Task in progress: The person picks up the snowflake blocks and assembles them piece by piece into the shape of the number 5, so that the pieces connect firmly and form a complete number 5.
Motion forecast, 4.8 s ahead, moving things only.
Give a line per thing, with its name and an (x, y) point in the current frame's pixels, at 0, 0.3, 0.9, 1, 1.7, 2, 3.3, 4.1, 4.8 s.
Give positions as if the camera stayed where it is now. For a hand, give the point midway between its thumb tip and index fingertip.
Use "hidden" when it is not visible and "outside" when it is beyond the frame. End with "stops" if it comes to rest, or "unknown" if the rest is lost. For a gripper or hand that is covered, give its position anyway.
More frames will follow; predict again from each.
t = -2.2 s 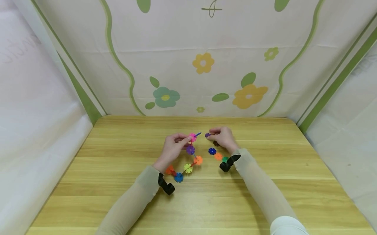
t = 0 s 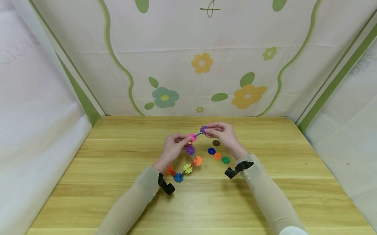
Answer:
multicolored snowflake block chain: (190, 150) (190, 150) (189, 150) (189, 150) (190, 151) (193, 152) (199, 157) stops
purple snowflake block: (204, 130) (203, 131) (203, 132) (203, 132) (202, 132) (202, 131) (193, 135) stops
brown snowflake block: (216, 142) (216, 142) (216, 142) (216, 142) (216, 142) (216, 142) (216, 142) (215, 142) (200, 132)
right hand: (206, 129) (205, 130) (205, 132) (205, 132) (204, 131) (204, 130) (205, 132) (216, 143) (203, 133)

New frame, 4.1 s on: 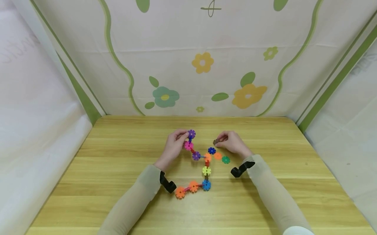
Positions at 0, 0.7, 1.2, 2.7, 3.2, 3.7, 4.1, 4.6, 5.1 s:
brown snowflake block: (216, 142) (201, 132) stops
right hand: (217, 143) (204, 132) (202, 134) (201, 131) (201, 131) (208, 137) (213, 146) (211, 151) (212, 152)

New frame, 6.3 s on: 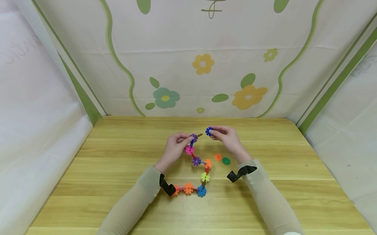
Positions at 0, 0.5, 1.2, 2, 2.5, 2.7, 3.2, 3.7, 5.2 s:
multicolored snowflake block chain: (197, 161) (197, 162) (196, 161) (196, 162) (195, 162) (195, 161) (198, 162) (206, 163) (200, 166)
purple snowflake block: (194, 138) (194, 138) (194, 139) (194, 138) (193, 138) (193, 138) (194, 139) (196, 141) (187, 147)
brown snowflake block: (200, 135) (200, 135) (200, 135) (200, 136) (198, 136) (198, 136) (198, 136) (199, 137) (190, 142)
dark blue snowflake block: (209, 131) (206, 132) (205, 132) (205, 132) (204, 133) (203, 133) (203, 132) (202, 131) (195, 137)
right hand: (210, 130) (206, 130) (206, 129) (206, 130) (205, 131) (204, 131) (205, 131) (204, 130) (218, 158)

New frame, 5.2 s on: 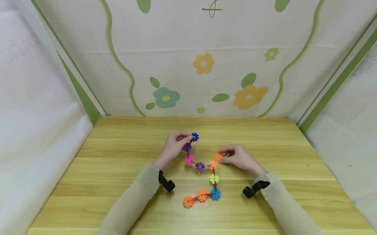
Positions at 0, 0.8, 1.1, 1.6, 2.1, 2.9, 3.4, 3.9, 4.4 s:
orange snowflake block: (219, 157) (218, 153) (212, 142) (205, 137) stops
right hand: (219, 158) (218, 153) (213, 142) (206, 137) (205, 138) (204, 140) (209, 139) (225, 151) (227, 160)

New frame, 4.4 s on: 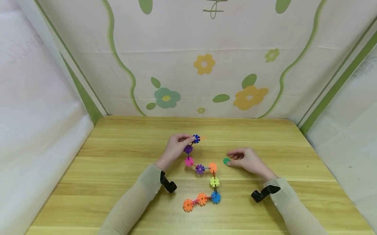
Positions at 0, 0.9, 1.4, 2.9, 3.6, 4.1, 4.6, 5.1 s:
multicolored snowflake block chain: (200, 169) (201, 169) (200, 169) (201, 170) (198, 169) (198, 167) (200, 161) (199, 158)
purple snowflake block: (188, 149) (189, 149) (189, 150) (189, 150) (188, 149) (188, 147) (192, 139) (194, 136)
brown snowflake block: (192, 144) (192, 144) (192, 144) (193, 144) (192, 145) (192, 142) (196, 135) (198, 133)
dark blue snowflake block: (196, 139) (197, 139) (196, 139) (197, 139) (196, 139) (197, 136) (201, 131) (203, 130)
orange snowflake block: (203, 138) (203, 138) (203, 139) (203, 138) (202, 139) (203, 136) (207, 131) (209, 131)
green snowflake block: (227, 161) (227, 161) (225, 150) (209, 138) (207, 139) (208, 136) (213, 132) (215, 132)
right hand: (227, 161) (228, 163) (225, 148) (211, 136) (209, 138) (210, 135) (215, 130) (217, 131)

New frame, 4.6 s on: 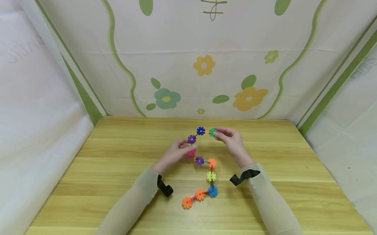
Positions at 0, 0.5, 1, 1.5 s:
left hand: (194, 145) (194, 144) (193, 140) (190, 136)
right hand: (215, 131) (217, 131) (214, 133) (214, 144)

